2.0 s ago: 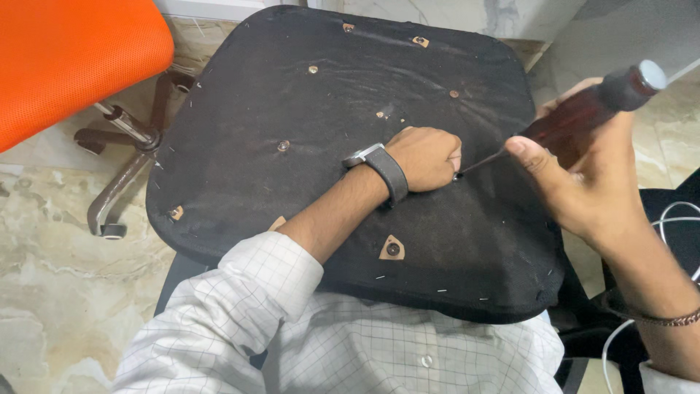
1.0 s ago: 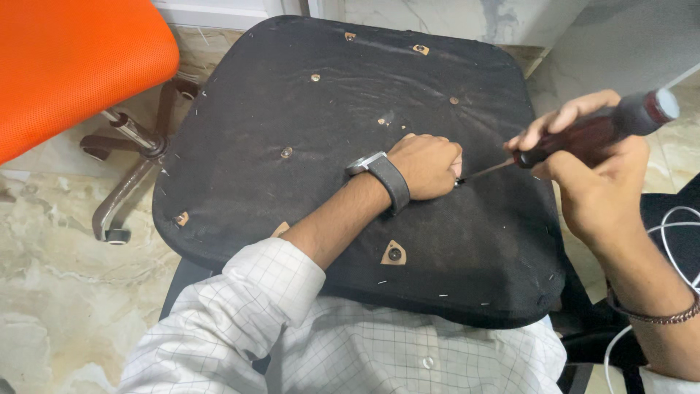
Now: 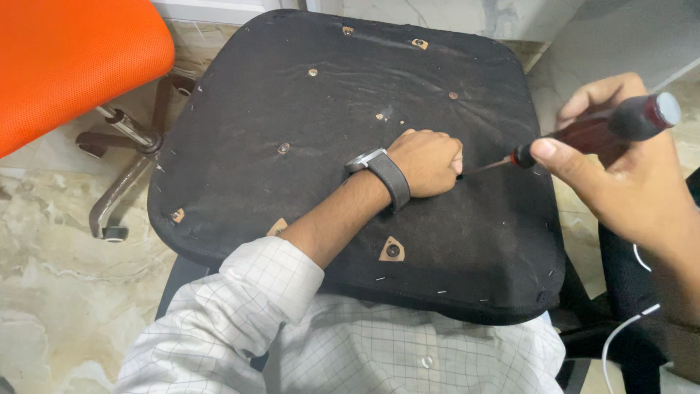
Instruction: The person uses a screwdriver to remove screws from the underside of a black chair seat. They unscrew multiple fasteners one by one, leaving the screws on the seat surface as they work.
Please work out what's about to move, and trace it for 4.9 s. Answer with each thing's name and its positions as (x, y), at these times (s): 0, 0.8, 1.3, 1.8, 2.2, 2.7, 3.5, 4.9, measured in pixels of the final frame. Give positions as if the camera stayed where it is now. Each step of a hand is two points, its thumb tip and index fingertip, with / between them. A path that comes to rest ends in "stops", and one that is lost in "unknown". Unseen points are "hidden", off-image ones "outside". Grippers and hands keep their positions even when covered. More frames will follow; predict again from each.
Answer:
red and black screwdriver: (580, 138) (575, 151) (572, 151) (564, 152) (558, 168) (543, 133) (548, 125) (554, 126)
left hand: (453, 166)/(452, 168) (451, 167)/(455, 166) (447, 175)/(450, 168) (447, 164)/(442, 173) (445, 169)/(445, 177) (437, 167)/(456, 173) (441, 176)/(451, 179) (444, 176)/(452, 178)
right hand: (540, 151)/(569, 117) (537, 160)/(562, 142) (536, 156)/(564, 138) (527, 179)/(551, 135) (525, 189)/(545, 143) (529, 154)/(539, 115) (517, 157)/(532, 112) (504, 153)/(526, 100)

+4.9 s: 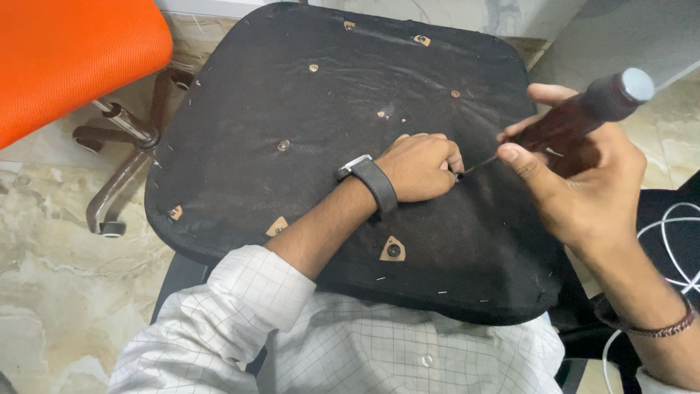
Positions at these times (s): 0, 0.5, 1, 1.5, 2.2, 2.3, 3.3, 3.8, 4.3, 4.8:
red and black screwdriver: (558, 125) (564, 131) (560, 125) (564, 134) (548, 124) (546, 124) (550, 138) (557, 152) (554, 149) (548, 161)
left hand: (444, 174)/(453, 176) (447, 176)/(453, 176) (450, 176)/(457, 169) (452, 174)/(456, 171) (449, 175)/(455, 172) (449, 175)/(455, 172) (447, 177)/(454, 173) (460, 186)/(456, 174) (468, 186)/(457, 173) (470, 184)/(456, 172)
right hand: (506, 152)/(530, 99) (501, 153)/(524, 122) (513, 153)/(532, 122) (510, 164)/(533, 121) (494, 159)/(514, 119) (507, 162)/(518, 113) (511, 172)/(520, 143) (504, 157)/(533, 141) (504, 170)/(548, 153) (502, 185)/(512, 153)

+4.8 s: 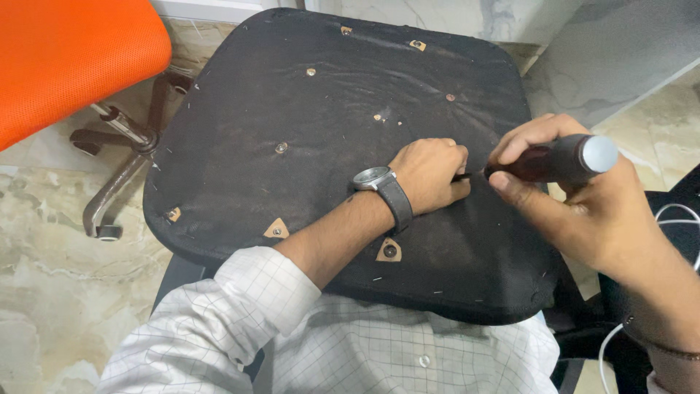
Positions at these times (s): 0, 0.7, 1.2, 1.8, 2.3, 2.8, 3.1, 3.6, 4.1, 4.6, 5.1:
red and black screwdriver: (540, 163) (547, 176) (554, 165) (545, 170) (538, 166) (533, 171) (539, 148) (552, 152) (546, 135) (574, 150) (557, 136)
left hand: (466, 186)/(452, 175) (461, 188)/(451, 178) (484, 198)/(455, 179) (483, 201)/(455, 178) (484, 201)/(456, 178) (482, 199)/(455, 184) (482, 199)/(454, 186) stops
right hand: (496, 186)/(505, 155) (518, 194)/(522, 167) (503, 175)/(547, 144) (509, 195)/(521, 166) (495, 182)/(544, 135) (511, 192)/(546, 136) (507, 165)/(554, 123) (526, 172)/(527, 141) (511, 150)/(531, 130) (531, 169)/(534, 159) (512, 153)/(551, 115)

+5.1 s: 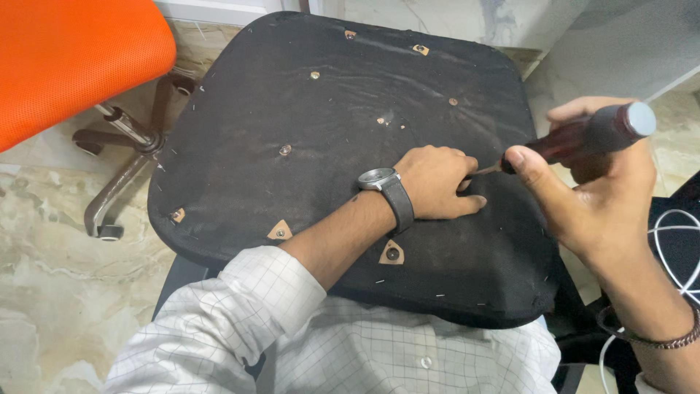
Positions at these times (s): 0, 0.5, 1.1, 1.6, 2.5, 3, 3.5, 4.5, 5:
red and black screwdriver: (563, 141) (569, 157) (565, 137) (563, 139) (552, 122) (553, 120) (556, 122) (569, 127) (577, 138)
right hand: (517, 158)/(558, 120) (534, 162)/(549, 138) (527, 160)/(567, 107) (518, 156)/(550, 125) (519, 141)/(552, 97) (523, 137)/(551, 87) (529, 140)/(572, 83) (535, 129)/(561, 93) (547, 132)/(561, 120)

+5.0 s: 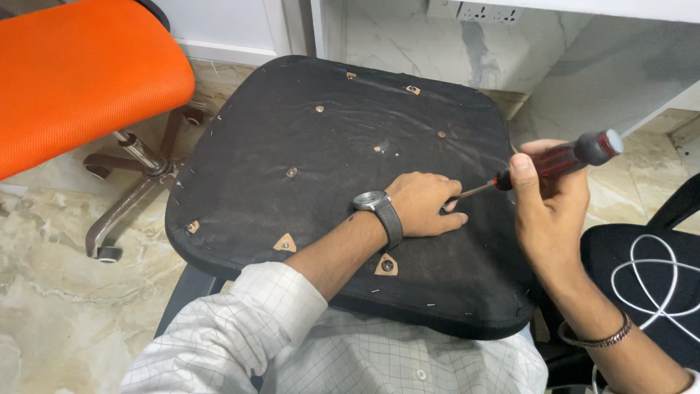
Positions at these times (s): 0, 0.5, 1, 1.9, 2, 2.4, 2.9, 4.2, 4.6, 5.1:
red and black screwdriver: (544, 166) (533, 183) (548, 161) (520, 162) (522, 163) (568, 139) (565, 143) (493, 190) (497, 184) (563, 188)
left hand: (463, 220)/(441, 210) (463, 220)/(442, 210) (465, 218)/(443, 211) (453, 206)/(451, 200) (450, 207)/(446, 201) (452, 211)/(442, 200) (458, 201)/(445, 187) (438, 208)/(439, 200) (451, 209)/(440, 196) (436, 201)/(437, 201)
right hand: (518, 161)/(530, 151) (497, 189)/(510, 157) (504, 162)/(518, 173) (496, 189)/(505, 147) (497, 190)/(501, 153) (539, 153)/(553, 138) (550, 146)/(557, 129) (473, 206)/(488, 203) (477, 188)/(486, 191) (549, 182)/(543, 177)

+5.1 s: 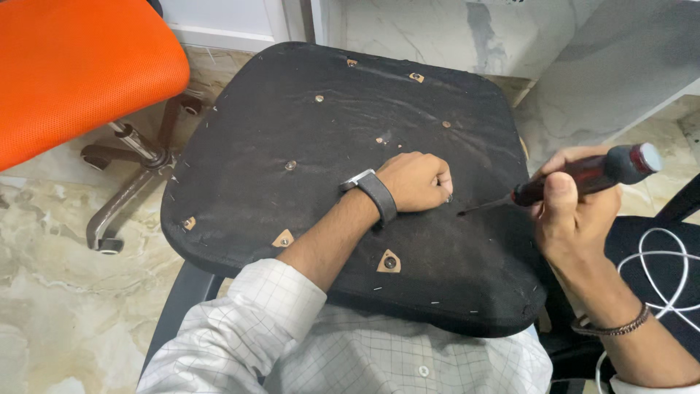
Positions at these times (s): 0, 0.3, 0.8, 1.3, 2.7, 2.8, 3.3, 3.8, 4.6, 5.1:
red and black screwdriver: (574, 181) (556, 179) (541, 173) (552, 173) (515, 163) (517, 165) (526, 163) (525, 156) (534, 168) (524, 168)
left hand: (440, 193)/(442, 194) (439, 197)/(443, 194) (442, 204)/(441, 194) (436, 198)/(443, 193) (459, 199)/(460, 180) (456, 199)/(454, 187) (465, 200)/(449, 185) (462, 199)/(449, 185) (460, 200)/(471, 183) (469, 217)/(457, 191)
right hand: (560, 175)/(552, 169) (536, 174)/(539, 170) (508, 174)/(525, 161) (525, 174)/(534, 162) (477, 182)/(491, 159) (479, 184)/(495, 160) (483, 171)/(510, 156) (497, 176)/(508, 139) (498, 171)/(525, 151) (498, 189)/(525, 149)

